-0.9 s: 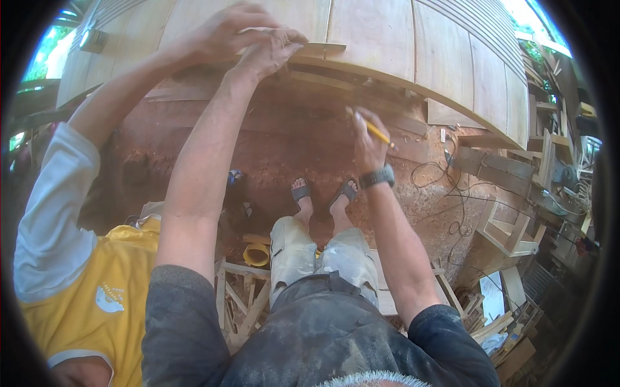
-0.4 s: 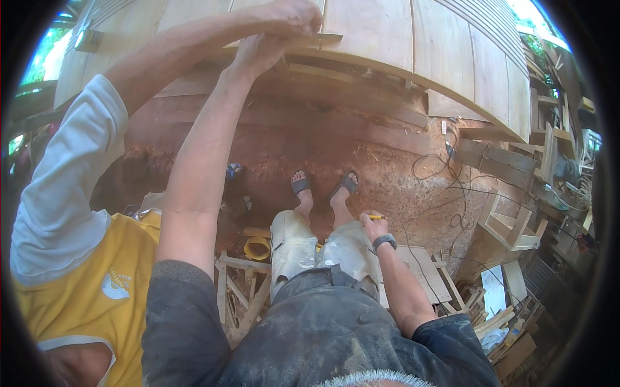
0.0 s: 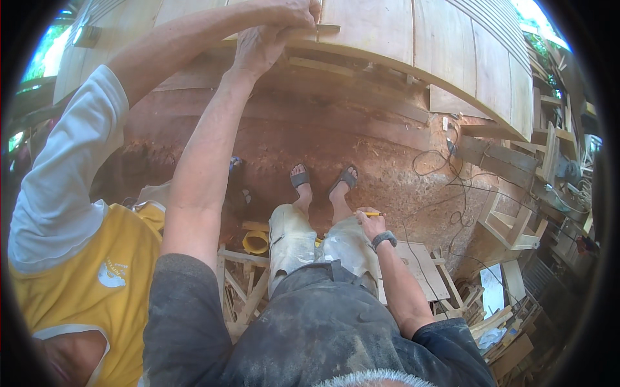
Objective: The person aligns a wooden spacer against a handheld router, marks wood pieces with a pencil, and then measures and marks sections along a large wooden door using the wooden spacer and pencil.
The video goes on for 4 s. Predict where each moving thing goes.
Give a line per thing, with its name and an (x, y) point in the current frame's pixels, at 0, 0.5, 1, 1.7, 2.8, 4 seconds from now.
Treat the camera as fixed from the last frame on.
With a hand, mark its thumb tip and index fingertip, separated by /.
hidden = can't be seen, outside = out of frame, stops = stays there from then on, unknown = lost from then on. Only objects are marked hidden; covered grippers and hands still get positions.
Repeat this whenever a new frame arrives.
thin wooden spacer strip: (306, 30) (307, 28) (307, 27) (301, 27) (294, 28) (370, 144)
yellow pencil: (370, 214) (374, 217) (374, 218) (373, 218) (395, 246) (377, 267)
left hand: (306, 25)/(309, 16) (306, 24)/(308, 14) (292, 30)/(288, 21) (291, 30)/(292, 23) (305, 29)/(300, 20) (367, 143)/(368, 141)
right hand: (359, 212)/(357, 212) (361, 215)/(361, 216) (361, 216)/(361, 217) (361, 216)/(360, 217) (385, 240)/(384, 239) (377, 260)/(372, 260)

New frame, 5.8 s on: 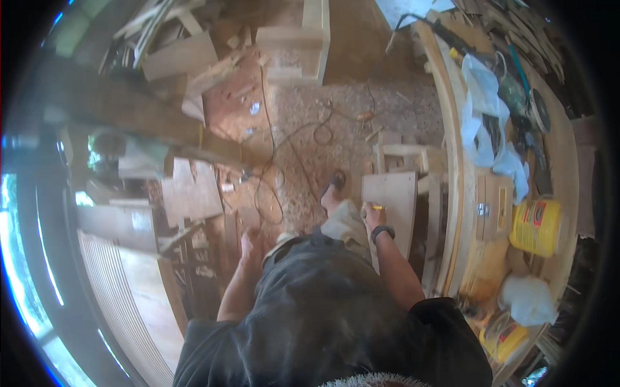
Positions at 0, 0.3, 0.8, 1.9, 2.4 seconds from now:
thin wooden spacer strip: (252, 235) (265, 186) hidden (273, 88) (309, 25)
yellow pencil: (376, 207) (360, 174) (355, 122) (382, 61) (394, 44)
left hand: (262, 235)/(261, 235) (274, 185)/(270, 188) (273, 126)/(269, 129) (277, 86)/(275, 90) (309, 24)/(308, 27)
right hand: (364, 210)/(363, 213) (352, 171)/(352, 176) (345, 118)/(345, 123) (377, 58)/(378, 60) (389, 42)/(389, 43)

